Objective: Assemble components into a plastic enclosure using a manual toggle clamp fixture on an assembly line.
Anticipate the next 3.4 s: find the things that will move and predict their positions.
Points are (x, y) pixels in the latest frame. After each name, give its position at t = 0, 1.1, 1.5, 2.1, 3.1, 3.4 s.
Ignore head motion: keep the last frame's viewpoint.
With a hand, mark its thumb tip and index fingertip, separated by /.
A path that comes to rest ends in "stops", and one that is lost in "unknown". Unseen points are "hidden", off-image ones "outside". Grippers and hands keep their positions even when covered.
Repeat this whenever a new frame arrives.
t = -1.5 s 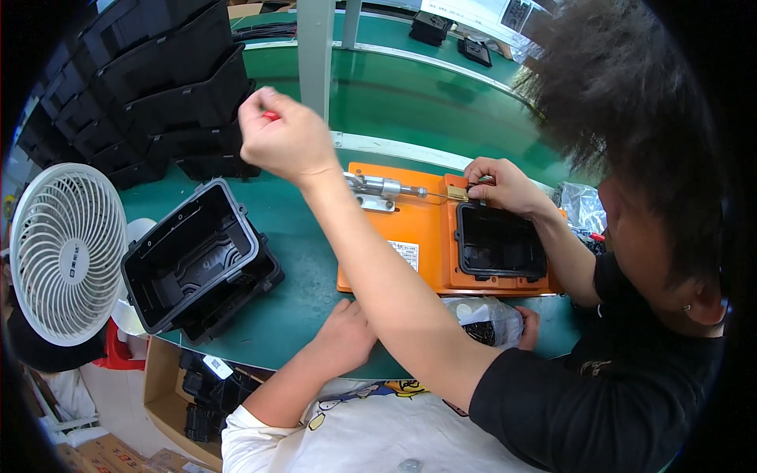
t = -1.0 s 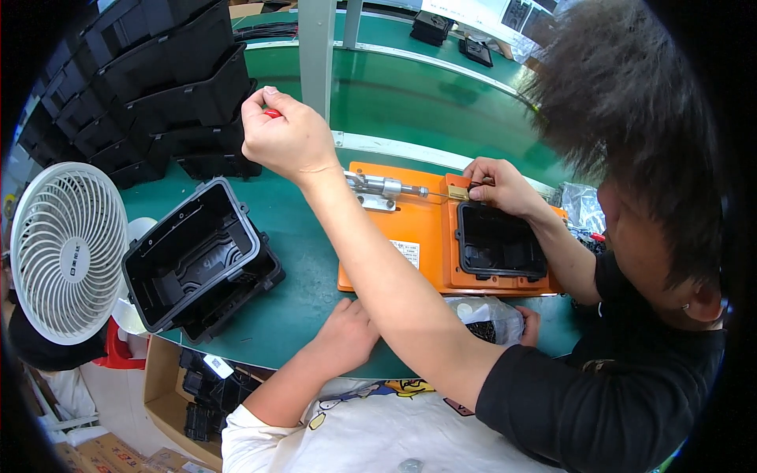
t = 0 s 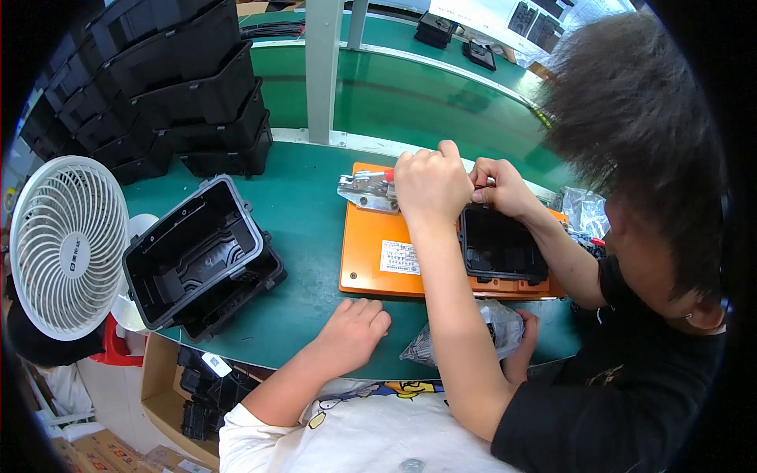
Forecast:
left hand: (382, 335)/(381, 326) (370, 332)/(372, 328) (386, 342)/(393, 339) (386, 329)/(392, 326) stops
right hand: (406, 143)/(416, 159) (498, 203)/(495, 200) (502, 200)/(501, 201) (512, 206)/(506, 206) (507, 219)/(499, 193) (499, 322)/(513, 315)

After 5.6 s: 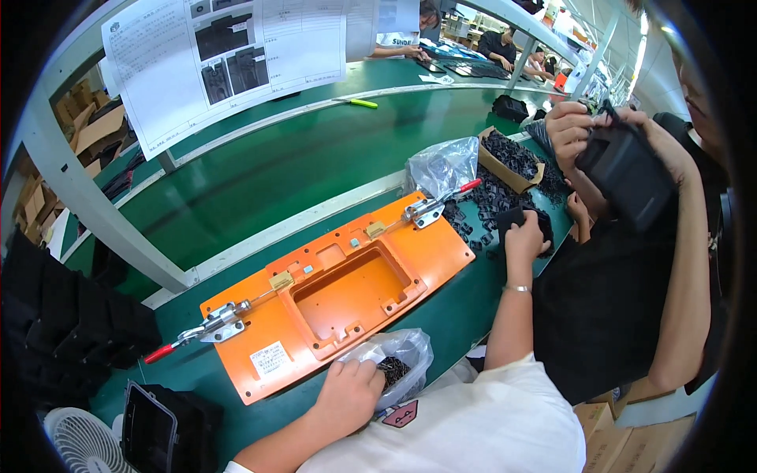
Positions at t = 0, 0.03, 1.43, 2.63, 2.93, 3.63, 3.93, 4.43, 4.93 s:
black plastic enclosure: (522, 228) (523, 226) (341, 286) (350, 290) stops
small black plastic latch: hidden hidden hidden hidden hidden hidden hidden (364, 307) (324, 298)
small black plastic latch: hidden hidden hidden hidden hidden hidden hidden (391, 296) (383, 263)
left hand: (375, 389)/(378, 379) (376, 389)/(378, 379) (291, 317)/(267, 276) (372, 400)/(371, 383) (374, 393)/(364, 380) (375, 393)/(365, 380) (377, 397)/(370, 378) (359, 302)/(351, 298) (315, 294)/(310, 290)
right hand: (513, 230)/(521, 218) (514, 229)/(522, 216) (393, 293)/(387, 289) (476, 263)/(485, 239) (454, 266)/(458, 235) (459, 214)/(460, 212) (471, 201)/(468, 204) (373, 276)/(362, 297) (384, 265)/(368, 258)

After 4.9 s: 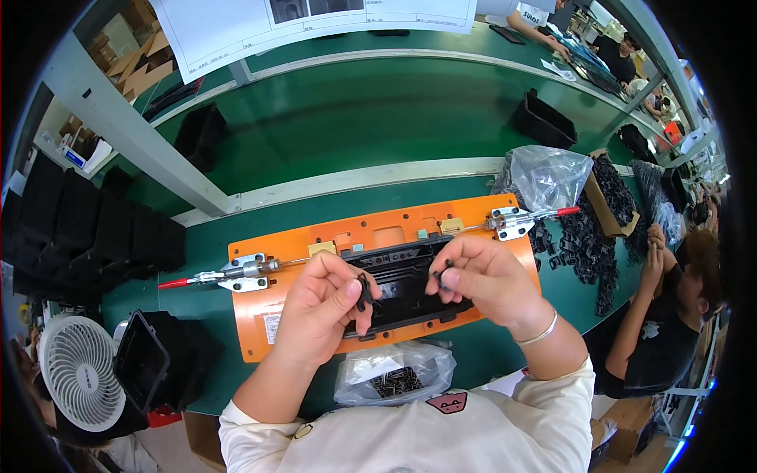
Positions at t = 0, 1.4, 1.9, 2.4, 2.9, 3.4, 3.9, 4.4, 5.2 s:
small black plastic latch: (363, 292) (327, 238) (341, 230) (346, 231) (345, 237) (345, 238) hidden hidden hidden
small black plastic latch: (445, 276) (431, 224) (428, 221) (426, 222) (429, 223) (429, 224) hidden hidden hidden
left hand: (355, 285)/(351, 276) (326, 244)/(328, 226) (339, 229)/(341, 221) (348, 232)/(346, 229) (343, 236)/(335, 230) (344, 240)/(336, 234) (342, 241)/(341, 238) (340, 241)/(344, 238) (347, 244)/(341, 235)
right hand: (445, 279)/(431, 261) (427, 225)/(437, 222) (423, 224)/(434, 218) (434, 228)/(435, 223) (438, 233)/(436, 223) (438, 234)/(436, 223) (401, 271)/(406, 205) (384, 270)/(374, 216) (381, 270)/(373, 211)

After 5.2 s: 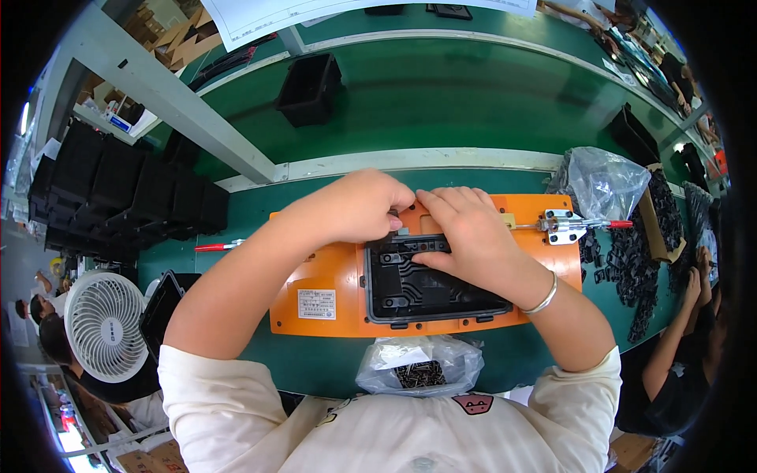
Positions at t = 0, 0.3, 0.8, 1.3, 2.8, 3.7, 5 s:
left hand: (392, 224)/(387, 214) (393, 226)/(389, 218) (417, 328)/(403, 285) (447, 341)/(454, 294) (444, 337)/(449, 295) (439, 333)/(424, 321) (388, 228)/(386, 213)
right hand: (424, 256)/(422, 193) (422, 254)/(418, 196) (392, 224)/(398, 208) (397, 223)/(405, 212) (400, 234)/(408, 213) (390, 232)/(398, 211) (481, 253)/(498, 204)

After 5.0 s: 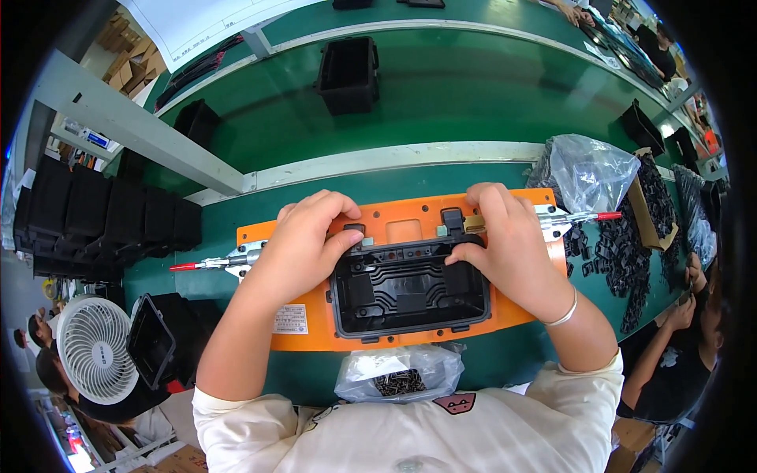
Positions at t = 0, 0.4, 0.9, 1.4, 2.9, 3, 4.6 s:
black plastic enclosure: (348, 74) (348, 74) (417, 107) (439, 140) stops
left hand: (356, 236)/(353, 221) (352, 236)/(352, 220) (350, 243)/(347, 225) (431, 355)/(425, 292) (422, 343)/(393, 332) (421, 345)/(393, 330) (407, 352)/(393, 320)
right hand: (457, 256)/(472, 205) (433, 178)/(436, 139) (385, 130)/(387, 128) (372, 233)/(370, 207) (364, 236)/(373, 220) (365, 235)/(372, 219) (369, 243)/(376, 219)

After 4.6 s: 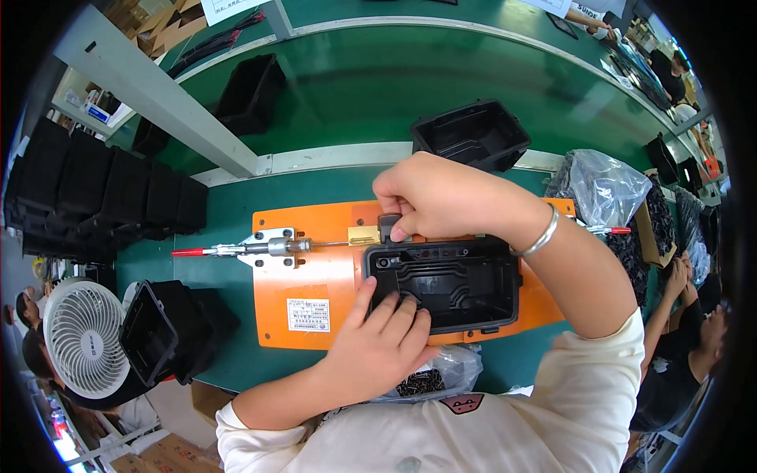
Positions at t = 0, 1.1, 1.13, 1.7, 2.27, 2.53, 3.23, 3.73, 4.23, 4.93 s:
red-handled toggle clamp lever: (187, 253) (187, 253) (187, 253) (187, 253) (187, 253) (187, 253) (187, 253) (187, 253) (174, 240) (172, 244)
left hand: (428, 352)/(419, 319) (414, 317)/(395, 261) (415, 317)/(397, 260) (400, 387)/(401, 381) (392, 387)/(402, 385) (341, 254)/(342, 251) (352, 258)/(359, 231) (225, 287)/(196, 263) (140, 244)/(152, 226) (132, 222)/(150, 228)
right hand: (400, 239)/(409, 214) (397, 239)/(400, 204) (400, 237)/(401, 202) (435, 383)/(437, 378) (474, 375)/(470, 375) (517, 237)/(521, 230) (425, 272)/(406, 214) (414, 266)/(398, 221) stops

